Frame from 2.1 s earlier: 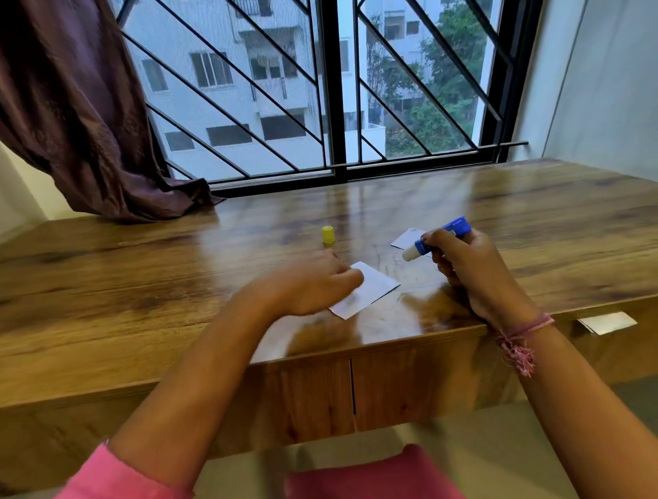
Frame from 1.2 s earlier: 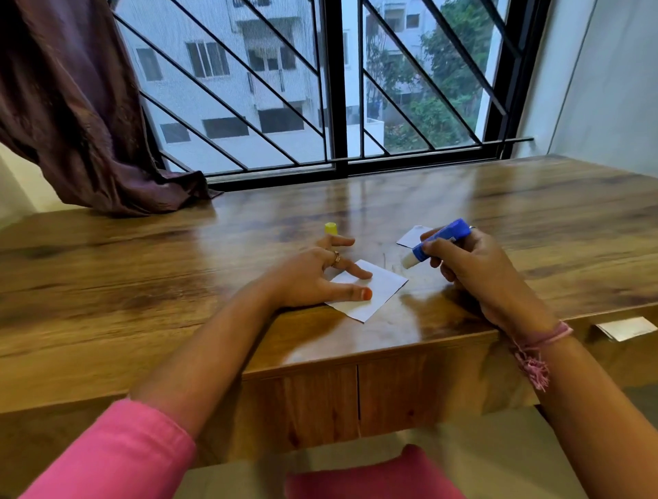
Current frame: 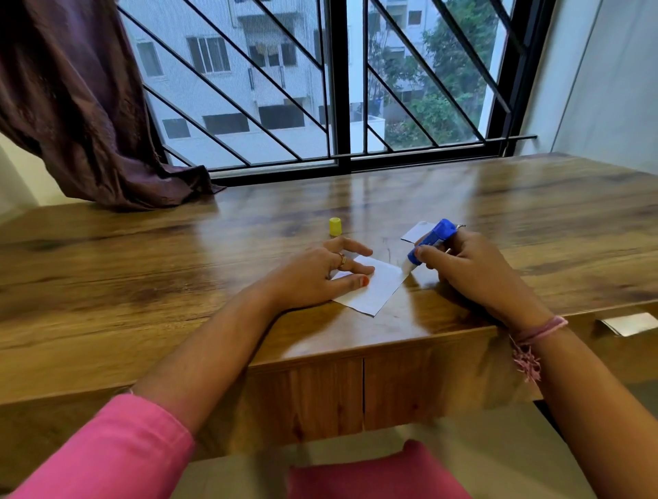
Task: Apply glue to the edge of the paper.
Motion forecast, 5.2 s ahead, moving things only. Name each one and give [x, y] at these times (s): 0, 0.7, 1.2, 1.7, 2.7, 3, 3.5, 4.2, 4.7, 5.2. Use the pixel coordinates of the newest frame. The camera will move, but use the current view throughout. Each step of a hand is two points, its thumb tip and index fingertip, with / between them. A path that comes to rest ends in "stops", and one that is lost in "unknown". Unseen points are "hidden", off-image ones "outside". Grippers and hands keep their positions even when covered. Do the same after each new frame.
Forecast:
blue glue stick: [430, 244] [420, 251] [419, 251] [415, 252] [403, 265] [394, 267] [390, 273] [390, 271] [407, 254] [407, 254]
right hand: [415, 248]/[417, 248] [404, 255]/[404, 254] [406, 256]/[405, 258] [400, 257]/[404, 261] [394, 271]/[398, 274] [385, 273]/[399, 279] [379, 278]/[393, 285] [379, 276]/[394, 283] [390, 256]/[410, 269] [393, 256]/[410, 269]

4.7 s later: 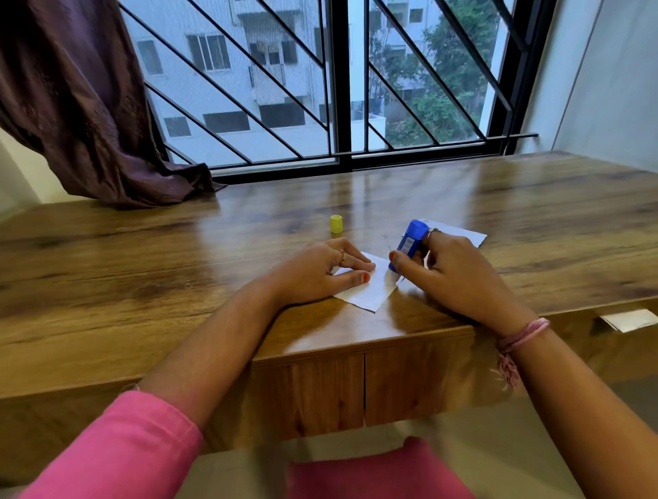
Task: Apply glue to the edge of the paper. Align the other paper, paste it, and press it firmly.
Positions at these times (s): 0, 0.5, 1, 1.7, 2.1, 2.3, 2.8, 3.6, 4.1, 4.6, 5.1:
blue glue stick: [407, 250] [408, 250] [391, 267] [393, 271] [390, 268] [414, 239] [404, 237] [347, 185] [322, 215] stops
left hand: [366, 274]/[375, 265] [366, 274]/[374, 267] [367, 274]/[373, 267] [365, 275]/[372, 267] [365, 274]/[371, 267] [366, 276]/[373, 269] [354, 240]/[355, 246] [296, 215]/[301, 225] [299, 214]/[303, 223] stops
right hand: [391, 253]/[411, 265] [394, 253]/[410, 265] [378, 271]/[387, 276] [383, 273]/[379, 278] [379, 276]/[380, 277] [403, 243]/[397, 244] [397, 250]/[407, 232] [345, 195]/[346, 193] [327, 225]/[323, 213] [329, 226]/[321, 209] [424, 210]/[417, 196]

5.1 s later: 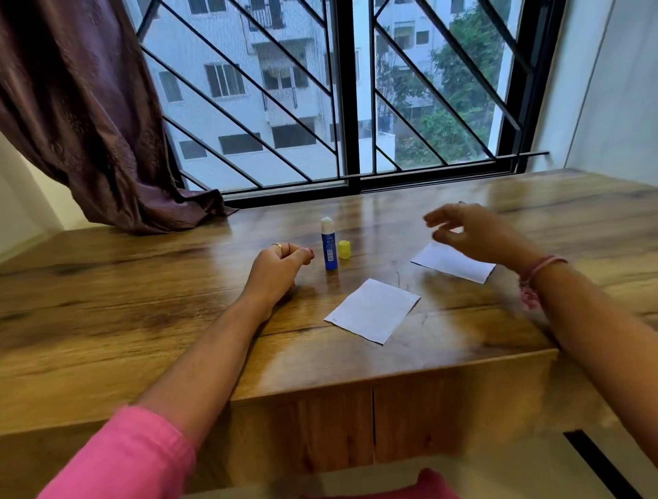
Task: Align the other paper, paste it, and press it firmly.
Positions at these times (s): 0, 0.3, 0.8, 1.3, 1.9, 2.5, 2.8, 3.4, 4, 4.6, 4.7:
white paper piece: [373, 311] [373, 311] [375, 309] [381, 311] [391, 314] [392, 320] stops
white paper piece with corner mark: [454, 261] [454, 262] [456, 262] [467, 260] [452, 244] [409, 284] [393, 296] [394, 302] stops
left hand: [311, 245]/[313, 255] [334, 259]/[324, 266] [380, 300]/[373, 287] [383, 314]/[387, 293] [382, 297]/[399, 290] [340, 306]/[340, 299] [340, 308]/[340, 301] [346, 312]/[343, 305] [345, 314]/[343, 305] [339, 302]/[337, 300] [338, 299]/[336, 299]
right hand: [433, 235]/[425, 221] [447, 258]/[462, 241] [445, 266]/[459, 242] [455, 265]/[460, 239] [449, 237]/[441, 229] [401, 272]/[383, 266] [383, 283]/[365, 276] [379, 289]/[365, 282] [380, 293]/[365, 283] stops

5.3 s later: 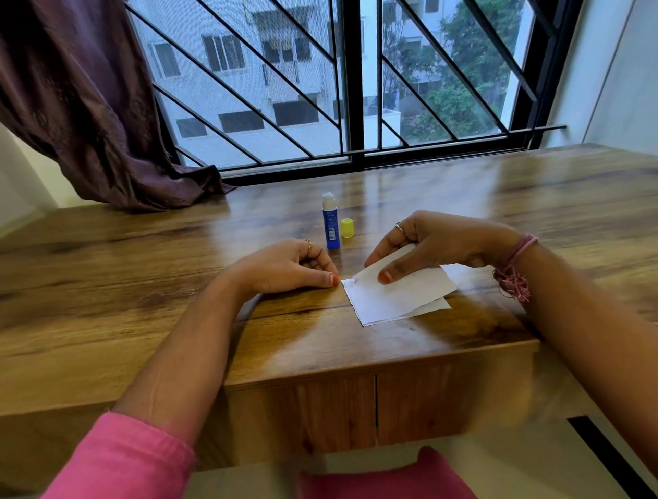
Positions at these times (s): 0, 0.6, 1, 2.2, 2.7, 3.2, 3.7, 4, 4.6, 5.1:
left hand: [340, 278]/[339, 279] [344, 283]/[342, 280] [346, 285]/[344, 281] [367, 301]/[348, 284] [364, 300]/[347, 284] [364, 301]/[347, 285] [363, 302]/[348, 285] [363, 301]/[347, 284] [362, 300]/[352, 282] [363, 309]/[352, 284]
right hand: [382, 275]/[366, 265] [380, 277]/[365, 265] [381, 279]/[365, 267] [402, 270]/[383, 251] [413, 272]/[402, 256] [413, 277]/[403, 258] [415, 281]/[405, 261] [411, 283]/[400, 257] [411, 290]/[367, 312] [421, 288]/[368, 313]

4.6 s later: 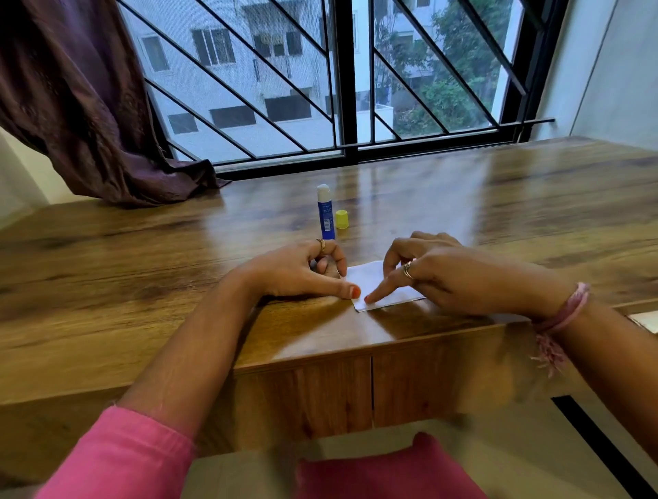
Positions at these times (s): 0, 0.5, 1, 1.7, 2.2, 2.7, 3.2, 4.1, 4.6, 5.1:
white paper piece: [392, 285] [392, 285] [392, 285] [395, 282] [398, 285] [406, 287] stops
left hand: [358, 287]/[348, 271] [359, 296]/[348, 273] [358, 297]/[348, 274] [359, 296]/[346, 263] [338, 247]/[336, 235] [406, 331]/[401, 287] [409, 335]/[394, 300] [425, 358]/[424, 295] [401, 295]/[373, 288] [394, 295]/[385, 266]
right hand: [404, 276]/[363, 298] [414, 275]/[363, 299] [462, 271]/[417, 285] [455, 278]/[415, 277] [453, 276]/[421, 269] [439, 295]/[398, 292] [453, 302]/[411, 308] [461, 267]/[428, 272] [461, 308]/[408, 303] [452, 295]/[406, 301]

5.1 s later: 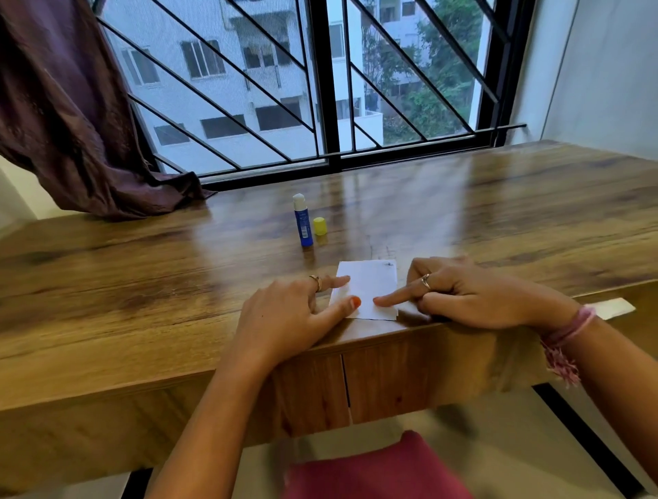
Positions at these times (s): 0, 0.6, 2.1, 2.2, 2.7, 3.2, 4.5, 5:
white paper piece: [365, 290] [365, 290] [361, 288] [361, 287] [361, 286] [363, 283] [361, 286] [383, 255]
white paper piece with corner mark: [365, 289] [365, 289] [361, 287] [361, 286] [361, 285] [363, 282] [361, 285] [383, 254]
left hand: [360, 296]/[355, 269] [383, 339]/[390, 301] [341, 290]/[344, 277] [337, 291]/[342, 280] [334, 293]/[343, 282] [332, 292]/[341, 284] [317, 276]/[321, 264] [302, 265]/[302, 259]
right hand: [411, 293]/[371, 300] [415, 271]/[380, 281] [420, 269]/[381, 276] [419, 271]/[381, 280] [414, 270]/[382, 285] [404, 257]/[378, 259] [382, 282]/[343, 283] [393, 251]/[367, 253]

